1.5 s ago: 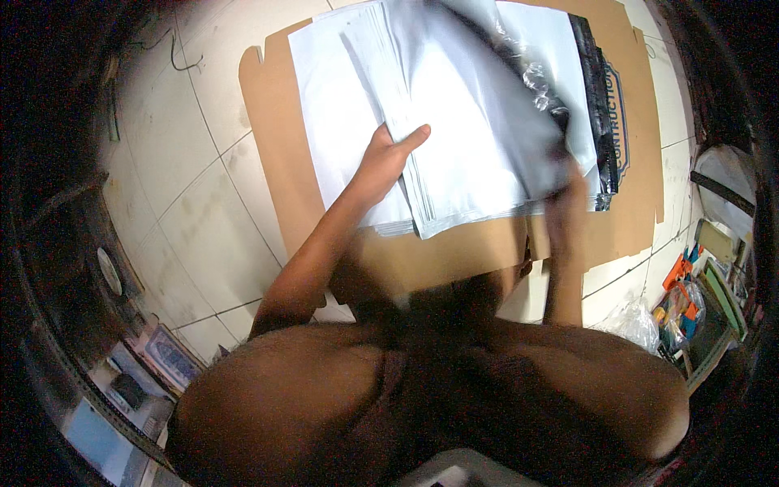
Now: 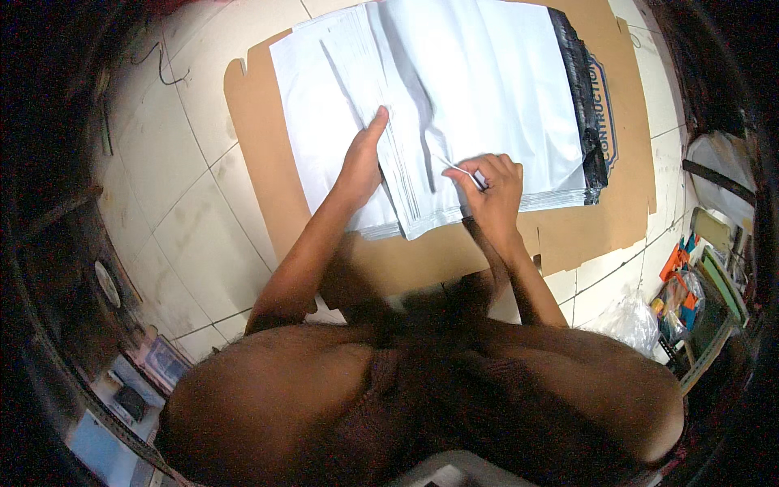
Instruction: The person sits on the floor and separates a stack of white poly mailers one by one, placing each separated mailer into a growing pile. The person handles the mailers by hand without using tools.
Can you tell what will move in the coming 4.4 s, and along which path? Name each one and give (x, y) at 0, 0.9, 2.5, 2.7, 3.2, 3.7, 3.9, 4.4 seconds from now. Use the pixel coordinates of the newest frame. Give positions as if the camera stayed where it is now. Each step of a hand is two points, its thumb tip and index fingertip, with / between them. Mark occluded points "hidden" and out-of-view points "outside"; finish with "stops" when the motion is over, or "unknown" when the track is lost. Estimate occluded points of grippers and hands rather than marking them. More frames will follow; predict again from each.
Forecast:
stack of white poly mailers: (408, 128) (433, 131) (424, 119) (430, 122) (423, 123) (401, 127) (412, 140) (413, 113)
white poly mailer: hidden hidden hidden hidden hidden (437, 90) (451, 79) (537, 99)
left hand: (386, 106)/(407, 119) (404, 119)/(405, 126) (404, 121)/(403, 124) (403, 120)/(404, 127) (393, 114)/(402, 126) (369, 104)/(395, 110) (390, 111)/(403, 118) (404, 120)/(397, 127)
right hand: (461, 175)/(470, 168) (561, 160)/(552, 155) (605, 187)/(599, 178) (513, 195)/(539, 170) (601, 183)/(593, 175) (445, 179)/(458, 172) (490, 164)/(488, 167) (479, 187)/(504, 161)

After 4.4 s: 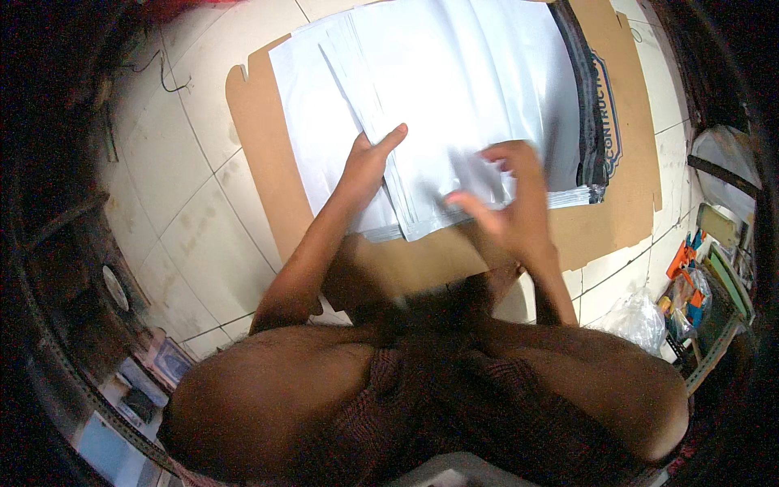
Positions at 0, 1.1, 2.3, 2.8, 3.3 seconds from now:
white poly mailer: hidden (446, 101) (537, 96) (550, 97) (544, 95)
right hand: (479, 188)/(504, 161) (435, 206)/(457, 173) (480, 183)/(491, 153) (582, 157)/(614, 155) (565, 158)/(587, 145)

